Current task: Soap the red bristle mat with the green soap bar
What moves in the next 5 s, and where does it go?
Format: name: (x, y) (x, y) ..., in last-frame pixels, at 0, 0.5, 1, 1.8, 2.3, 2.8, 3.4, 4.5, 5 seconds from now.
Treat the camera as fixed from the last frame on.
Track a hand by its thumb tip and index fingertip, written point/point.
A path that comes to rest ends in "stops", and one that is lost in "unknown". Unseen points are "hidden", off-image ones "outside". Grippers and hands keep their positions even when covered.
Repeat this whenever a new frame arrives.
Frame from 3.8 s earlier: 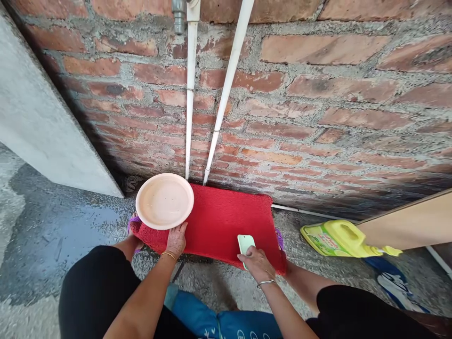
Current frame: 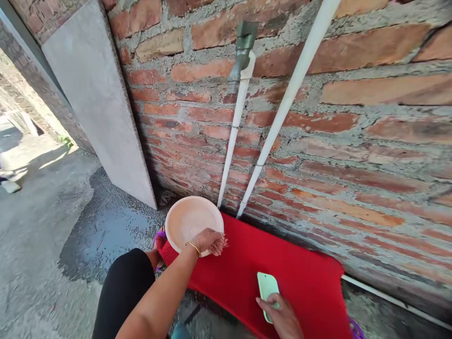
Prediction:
pale green soap-shaped scrub brush: (268, 292) (269, 300) (285, 302) (272, 283) (285, 288) (284, 283) (282, 276) hidden (259, 277)
left hand: (222, 238)/(219, 235) (210, 230)/(210, 230) (207, 226)/(211, 234) (223, 274)/(229, 265) (252, 291)/(256, 276) (230, 280)/(233, 266) (215, 274)/(218, 259) stops
right hand: (259, 299)/(268, 310) (262, 306)/(270, 313) (276, 304)/(282, 312) (262, 284)/(268, 287) (280, 294)/(283, 291) unknown

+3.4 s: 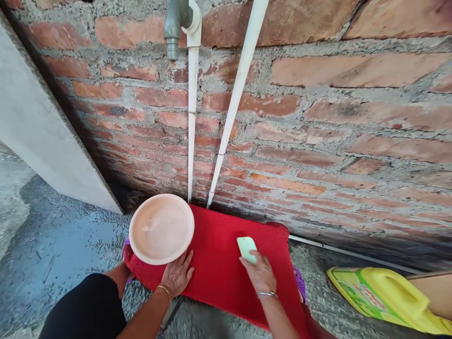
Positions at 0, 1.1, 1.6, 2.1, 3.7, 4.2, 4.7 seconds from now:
pale green soap-shaped scrub brush: (248, 250) hidden (229, 258) hidden (279, 256) (217, 227) (289, 249)

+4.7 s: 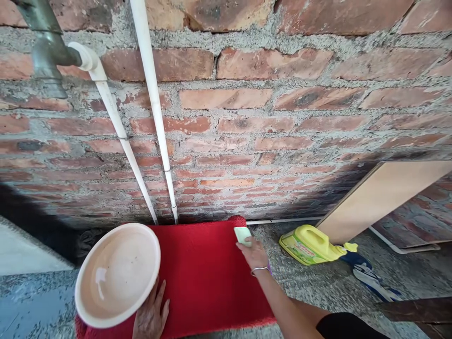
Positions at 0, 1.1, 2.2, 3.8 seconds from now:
pale green soap-shaped scrub brush: (244, 237) (210, 233) (205, 255) (246, 268)
right hand: (237, 242)/(242, 241) (207, 242)/(211, 237) (205, 267)/(206, 257) (240, 279)/(247, 276)

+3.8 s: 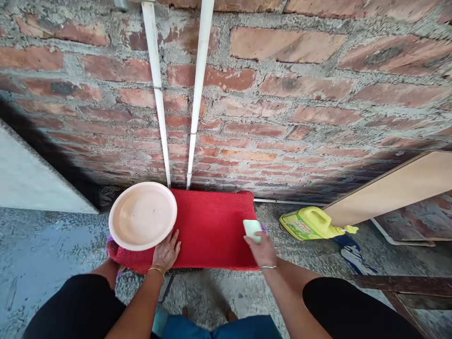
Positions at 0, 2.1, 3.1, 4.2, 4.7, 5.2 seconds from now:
pale green soap-shaped scrub brush: (253, 231) (218, 262) (243, 252) hidden (180, 246) (198, 239)
left hand: (177, 242)/(178, 230) (177, 242)/(177, 231) (177, 242)/(177, 231) (178, 243)/(177, 230) (156, 254)/(160, 252) (156, 255)/(157, 249)
right hand: (246, 238)/(252, 237) (223, 278)/(220, 268) (240, 258)/(243, 251) unknown

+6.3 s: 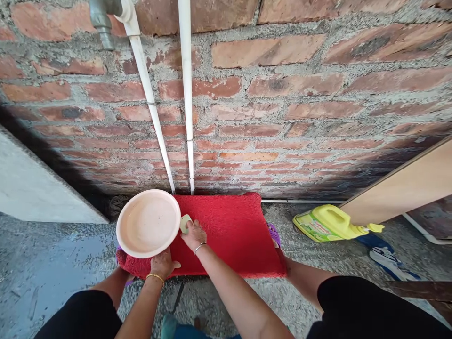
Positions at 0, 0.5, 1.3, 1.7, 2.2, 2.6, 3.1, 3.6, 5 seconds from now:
pale green soap-shaped scrub brush: (186, 225) (264, 225) (232, 211) (226, 203) (211, 196) (202, 201) (189, 209) (274, 210) (210, 213)
left hand: (175, 265)/(168, 246) (183, 252)/(171, 245) (186, 254)/(176, 243) stops
right hand: (184, 236)/(187, 227) (253, 228)/(258, 227) (231, 219)/(233, 214) (222, 210)/(225, 206) (212, 204)/(213, 198) unknown

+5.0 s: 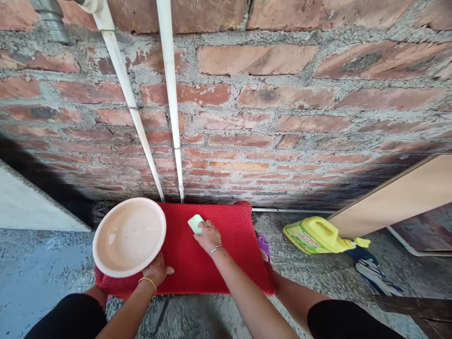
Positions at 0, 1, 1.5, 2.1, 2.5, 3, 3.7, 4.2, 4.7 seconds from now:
pale green soap-shaped scrub brush: (197, 224) (240, 242) (210, 255) (231, 264) (270, 276) (264, 277) (164, 261) (165, 248) (237, 249)
right hand: (196, 235)/(198, 228) (238, 252)/(240, 246) (209, 266)/(210, 258) (230, 277)/(233, 271) (259, 282)/(264, 282) (255, 283)/(260, 284) (157, 273)/(165, 268) (156, 257)/(163, 252) (226, 250)/(232, 248)

